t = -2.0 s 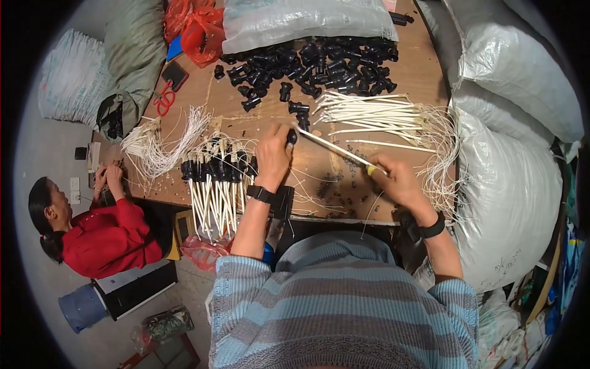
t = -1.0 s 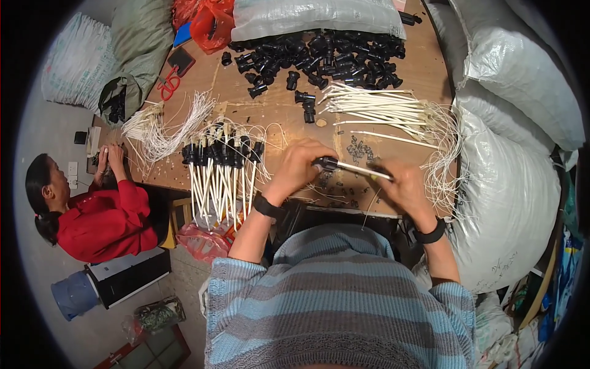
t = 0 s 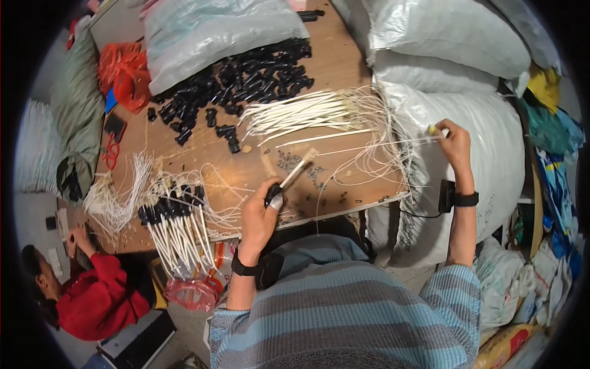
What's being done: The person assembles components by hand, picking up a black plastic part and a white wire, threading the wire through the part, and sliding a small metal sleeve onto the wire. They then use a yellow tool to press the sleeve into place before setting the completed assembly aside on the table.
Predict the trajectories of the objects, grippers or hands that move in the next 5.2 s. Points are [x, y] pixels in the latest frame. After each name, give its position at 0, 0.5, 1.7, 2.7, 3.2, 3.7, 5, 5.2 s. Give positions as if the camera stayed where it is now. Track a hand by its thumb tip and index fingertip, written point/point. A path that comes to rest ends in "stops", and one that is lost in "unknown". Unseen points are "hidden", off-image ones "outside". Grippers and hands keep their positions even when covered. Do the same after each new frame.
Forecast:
black plastic socket: [273, 193] [313, 217] [267, 192] [260, 188] [265, 186] [269, 186] [278, 207] [294, 211]
white tube with wire: [275, 191] [315, 215] [266, 192] [259, 189] [263, 186] [265, 187] [278, 207] [295, 211]
left hand: [275, 194]/[276, 180] [310, 221]/[322, 195] [267, 202]/[268, 186] [260, 195]/[260, 179] [266, 195]/[265, 176] [264, 198]/[269, 179] [275, 209]/[279, 199] [250, 198]/[252, 182]
right hand: [433, 126]/[437, 129] [359, 197]/[353, 127] [293, 198]/[292, 193] [297, 187]/[293, 182] [293, 192]/[289, 189] [293, 191]/[290, 186] [291, 204]/[284, 196] [298, 205]/[293, 199]

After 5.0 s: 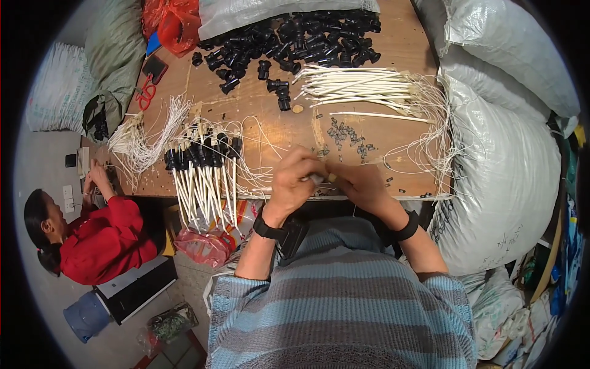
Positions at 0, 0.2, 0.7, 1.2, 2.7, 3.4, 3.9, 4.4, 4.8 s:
black plastic socket: [320, 177] [334, 185] [343, 194] [341, 195] [349, 170] [330, 155] [333, 160] [332, 160] [327, 160]
white tube with wire: [320, 177] [336, 185] [343, 196] [341, 197] [346, 174] [326, 164] [333, 161] [332, 161] [327, 166]
left hand: [316, 178]/[323, 169] [290, 161]/[297, 145] [274, 188]/[278, 179] [278, 190]/[281, 179] [287, 139]/[293, 125] [327, 151]/[332, 134] [324, 154]/[332, 145] [328, 159]/[334, 147] [323, 156]/[328, 148]
right hand: [334, 177]/[328, 167] [341, 180]/[336, 173] [352, 186]/[350, 182] [350, 188]/[348, 183] [357, 162]/[354, 161] [341, 157]/[337, 155] [340, 158]/[339, 151] [340, 159]/[340, 153] [338, 169]/[338, 159]

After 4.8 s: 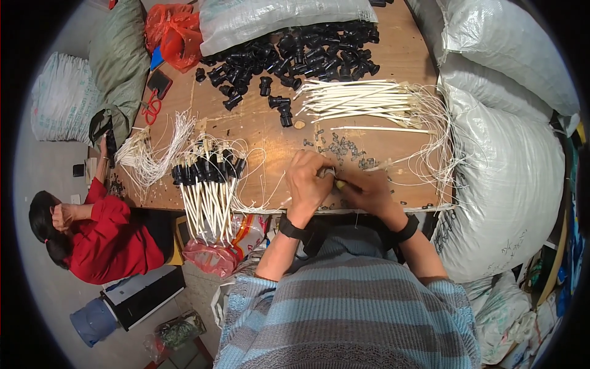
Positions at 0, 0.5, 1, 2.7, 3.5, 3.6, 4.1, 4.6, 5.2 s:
black plastic socket: [328, 175] [327, 173] [331, 178] [200, 167] hidden hidden hidden hidden hidden
white tube with wire: [328, 181] [325, 173] [331, 178] [200, 187] hidden hidden hidden hidden hidden
black plastic socket: [286, 118] [286, 118] [286, 118] [286, 118] [292, 125] [295, 131] [312, 168] [285, 164] [316, 170]
white tube with wire: [383, 128] [383, 128] [383, 128] [383, 128] [379, 134] [375, 133] [335, 174] [283, 166] [308, 175]
left hand: [325, 171]/[329, 163] [324, 169]/[332, 155] [326, 185]/[335, 167] [202, 173]/[192, 163] [284, 128]/[288, 116] [292, 137]/[292, 123] [302, 165]/[311, 157] [294, 167]/[297, 158] [308, 180]/[318, 160]
right hand: [339, 183]/[339, 173] [353, 174]/[348, 166] [357, 180]/[349, 165] [322, 170]/[319, 159] [394, 137]/[393, 129] [385, 144]/[384, 134] [356, 174]/[351, 159] [381, 166]/[380, 164] [346, 179]/[341, 171]

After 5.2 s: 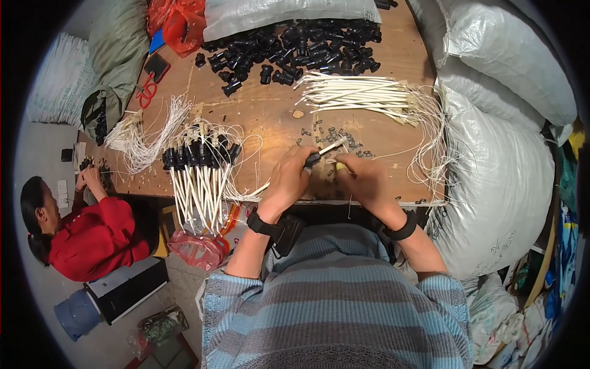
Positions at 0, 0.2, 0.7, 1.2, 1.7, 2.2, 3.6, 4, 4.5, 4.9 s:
black plastic socket: [312, 161] [316, 163] [321, 174] [326, 189] [326, 189] [327, 180] [328, 169] [320, 170] [314, 174] [192, 153]
white tube with wire: [303, 164] [304, 167] [315, 176] [332, 188] [326, 189] [329, 182] [311, 165] [303, 177] [290, 180] [188, 176]
left hand: [303, 171]/[314, 151] [304, 173]/[318, 155] [312, 180]/[325, 159] [298, 157]/[304, 149] [312, 185]/[317, 172] [293, 158]/[299, 145] [318, 175]/[329, 156] [314, 175]/[323, 155] [306, 178]/[311, 165] [195, 157]/[187, 146]
right hand: [342, 171]/[337, 162] [341, 168]/[335, 157] [335, 177]/[327, 165] [334, 177]/[327, 172] [334, 177]/[329, 172] [337, 174]/[332, 168] [340, 167]/[336, 159] [341, 176]/[334, 165] [328, 180]/[325, 172] [317, 131]/[312, 123]

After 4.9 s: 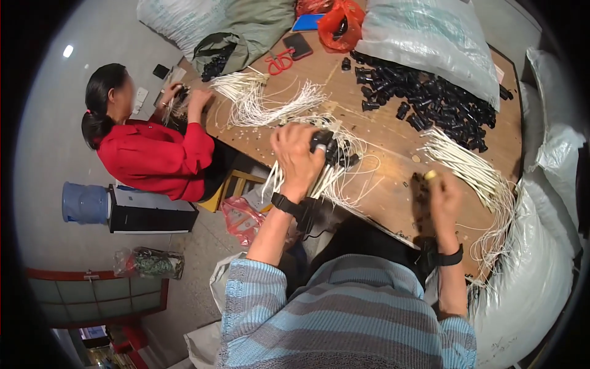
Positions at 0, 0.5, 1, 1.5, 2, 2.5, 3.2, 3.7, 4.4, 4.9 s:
black plastic socket: [418, 123] [418, 123] [407, 127] [402, 157] [396, 171] [391, 172] [382, 177] [405, 198] [408, 216] [408, 217]
white tube with wire: hidden hidden hidden [443, 181] [429, 190] [429, 201] [384, 178] [395, 199] [395, 213] [402, 218]
bunch of white tubes with wires: [468, 169] [468, 169] [458, 176] stops
left hand: [316, 145]/[314, 131] [369, 156]/[379, 138] [397, 141]/[414, 122] [395, 162]/[403, 150] [389, 176]/[400, 165] [387, 178]/[400, 166] [385, 188]/[389, 185] [393, 205]/[408, 193] [399, 216]/[418, 205] [397, 205]/[412, 195]
right hand: [429, 178]/[427, 170] [454, 182]/[458, 175] [477, 187]/[481, 190] [460, 201]/[465, 200] [444, 214]/[444, 212] [443, 221]/[444, 219] [441, 220]/[441, 209] [421, 219]/[422, 209] [417, 219]/[415, 209] [416, 220]/[414, 211]

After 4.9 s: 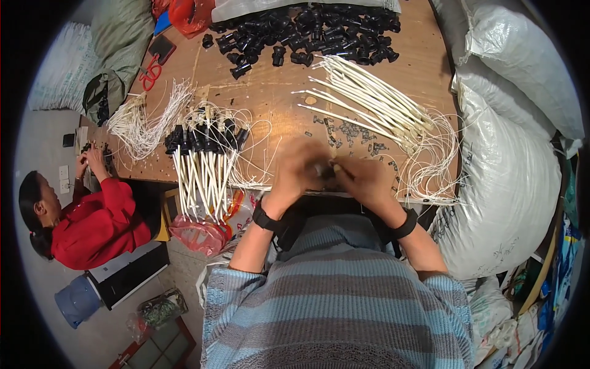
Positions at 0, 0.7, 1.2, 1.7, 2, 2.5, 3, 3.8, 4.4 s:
black plastic socket: [326, 171] [339, 162] [336, 165] [328, 161] [347, 165] [343, 173] [323, 204] [295, 173] [244, 130]
white tube with wire: [323, 173] [319, 165] [325, 168] [321, 166] [312, 169] [314, 172] [310, 208] [283, 184] [243, 156]
left hand: [312, 161]/[322, 144] [331, 153]/[344, 134] [327, 153]/[332, 143] [329, 167]/[337, 150] [341, 171]/[346, 156] [333, 177]/[340, 165] [322, 211]/[331, 197] [291, 183]/[294, 165] [261, 151]/[266, 131]
right hand: [340, 168]/[333, 160] [345, 155]/[338, 151] [345, 157]/[344, 152] [351, 169]/[342, 155] [349, 165]/[350, 161] [339, 180]/[350, 174] [331, 206]/[326, 195] [380, 176]/[377, 168] [347, 164]/[345, 150]

